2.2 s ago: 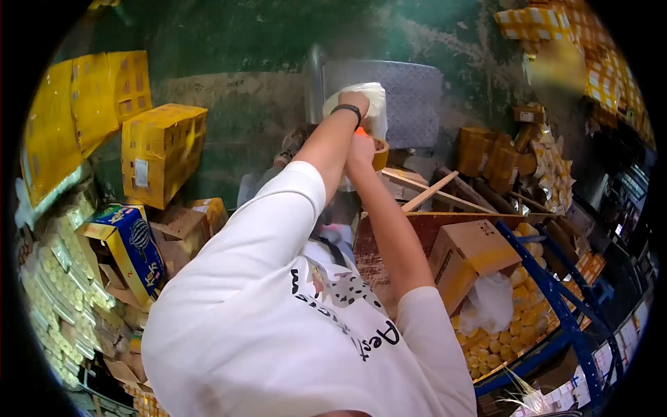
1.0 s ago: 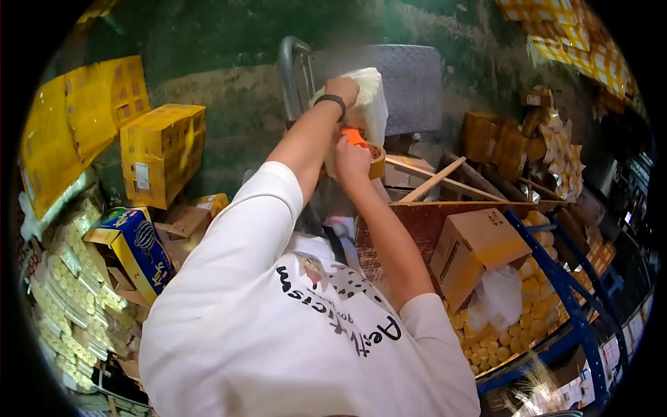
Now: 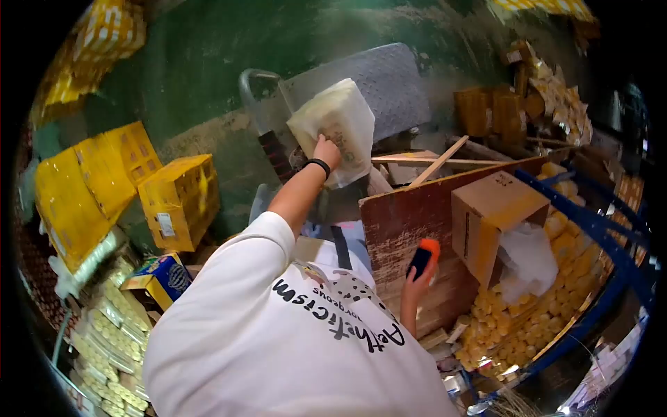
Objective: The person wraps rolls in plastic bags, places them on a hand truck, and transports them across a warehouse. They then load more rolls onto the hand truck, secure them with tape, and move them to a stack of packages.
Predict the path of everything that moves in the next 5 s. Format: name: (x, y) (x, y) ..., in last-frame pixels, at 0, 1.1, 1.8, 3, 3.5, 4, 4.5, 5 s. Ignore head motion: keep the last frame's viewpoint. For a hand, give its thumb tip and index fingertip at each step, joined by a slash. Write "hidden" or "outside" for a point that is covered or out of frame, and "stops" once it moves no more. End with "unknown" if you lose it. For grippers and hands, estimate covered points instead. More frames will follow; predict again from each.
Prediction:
left hand: (331, 162)/(329, 157) (326, 172)/(324, 167) (323, 170)/(322, 169) (321, 153)/(316, 154) (344, 172)/(343, 175) (344, 175)/(342, 174) (339, 179)/(337, 181) (334, 127)/(327, 113)
right hand: (416, 267)/(435, 259) (332, 157)/(322, 147) (352, 154)/(355, 149) (340, 111)/(332, 101) (342, 171)/(366, 150) (350, 160)/(362, 150) (362, 146)/(364, 143) (344, 117)/(336, 101)

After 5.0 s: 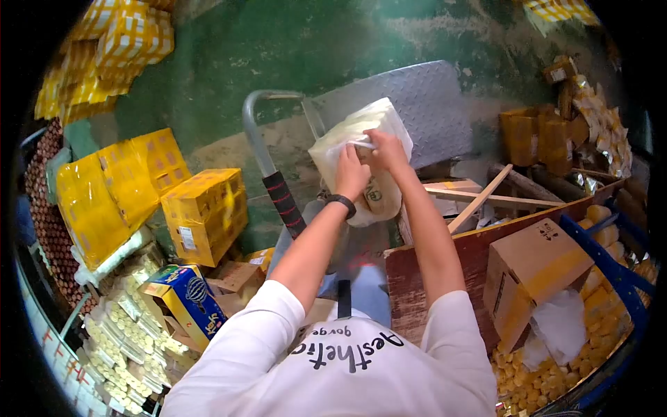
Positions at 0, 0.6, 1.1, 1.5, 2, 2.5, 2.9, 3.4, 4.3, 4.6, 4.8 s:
translucent white plastic bag of rolls: (363, 151) (366, 146) (364, 140) (373, 151) (372, 158) (379, 151) (366, 151) stops
beige paper-wrapped roll: (379, 191) (385, 173) (374, 192) (443, 284) (448, 308) (458, 307) stops
beige paper-wrapped roll: hidden hidden hidden hidden (342, 185) (345, 190) (347, 202) (374, 200) (461, 288) (463, 296) (463, 296)
left hand: (361, 164)/(354, 146) (371, 178)/(369, 171) (375, 224)/(377, 209) (366, 202)/(373, 192) (343, 181)/(351, 167) (349, 181)/(345, 176) (352, 218)/(360, 198) (351, 191)/(358, 166) (446, 308)/(461, 281) (384, 307)/(389, 293) (384, 283)/(387, 268)
right hand: (375, 150)/(365, 130) (373, 144)/(373, 138) (368, 215)/(380, 172) (503, 315)/(521, 285) (490, 319)/(483, 317) (361, 191)/(363, 183) (331, 165)/(340, 152) (356, 207)/(394, 183) (408, 227)/(403, 218) (361, 143)/(364, 127) (357, 142)/(354, 132)

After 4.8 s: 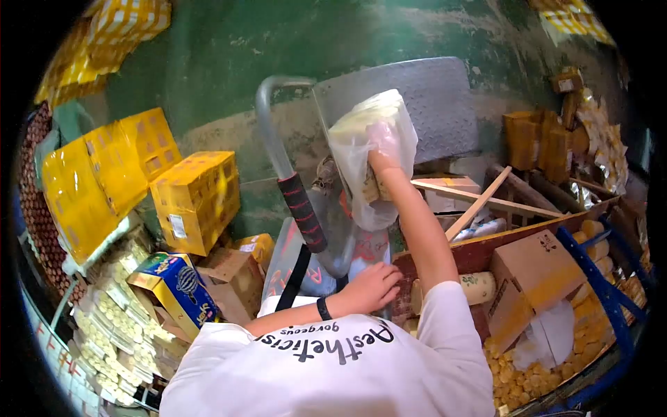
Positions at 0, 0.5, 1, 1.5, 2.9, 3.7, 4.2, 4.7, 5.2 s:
beige paper-wrapped roll: (377, 179) (383, 171) hidden hidden (463, 299) stops
beige paper-wrapped roll: hidden hidden hidden hidden hidden (378, 185) (376, 191) (362, 174) (382, 239)
left hand: (397, 291)/(401, 276) (390, 271)/(393, 257) (379, 253)/(379, 242) (372, 266)/(368, 254) (466, 316)/(479, 291) (386, 298)/(391, 284) (376, 279)/(377, 274) (368, 266)/(369, 262) (351, 253)/(357, 240)
right hand: (371, 138)/(369, 127) (384, 165)/(382, 146) (372, 141)/(366, 114) (370, 163)/(372, 133) (450, 321)/(457, 317) (362, 193)/(371, 179) (349, 193)/(352, 181) (344, 186)/(346, 179) (381, 290)/(371, 268)

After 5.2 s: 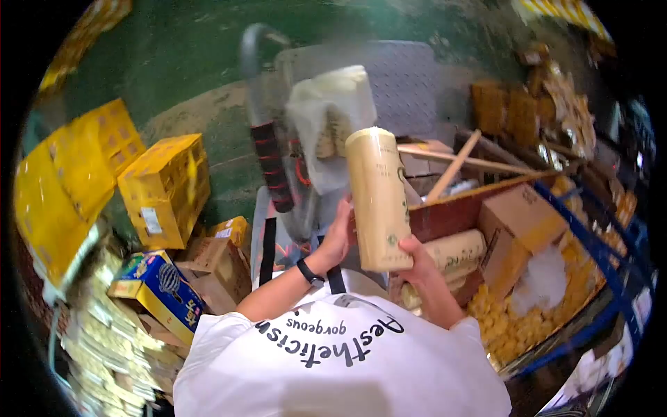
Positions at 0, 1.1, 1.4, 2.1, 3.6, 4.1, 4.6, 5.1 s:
beige paper-wrapped roll: (378, 199) (464, 233) (439, 246) (447, 243) stops
beige paper-wrapped roll: hidden (340, 138) hidden hidden (451, 230) stops
left hand: (360, 211)/(360, 199) (416, 266)/(426, 244) (411, 255)/(419, 233) (366, 178)/(366, 179) (469, 257)/(482, 203) (470, 257)/(481, 226) (410, 275)/(413, 257) (416, 293)/(414, 281)
right hand: (402, 242)/(382, 224) (326, 105)/(324, 96) (335, 114)/(330, 103) (323, 95)/(322, 83) (406, 330)/(417, 326) (428, 328)/(434, 326) (432, 310)/(440, 311) (416, 313)/(426, 316)

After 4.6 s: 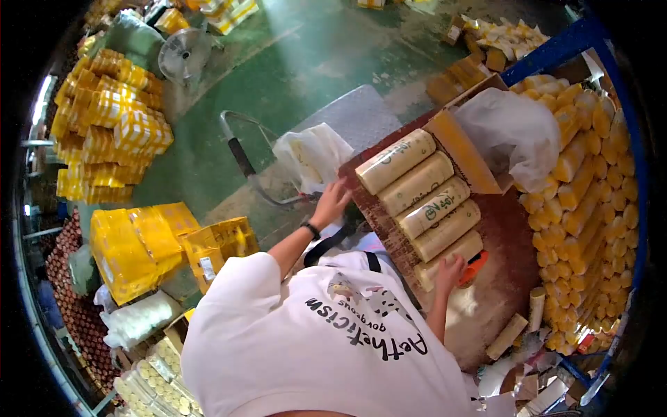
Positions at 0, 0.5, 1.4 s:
left hand: (350, 194)/(345, 181) (357, 203)/(357, 199) (487, 381)/(514, 351)
right hand: (443, 258)/(455, 256) (433, 273)/(447, 273) (501, 356)/(507, 345)

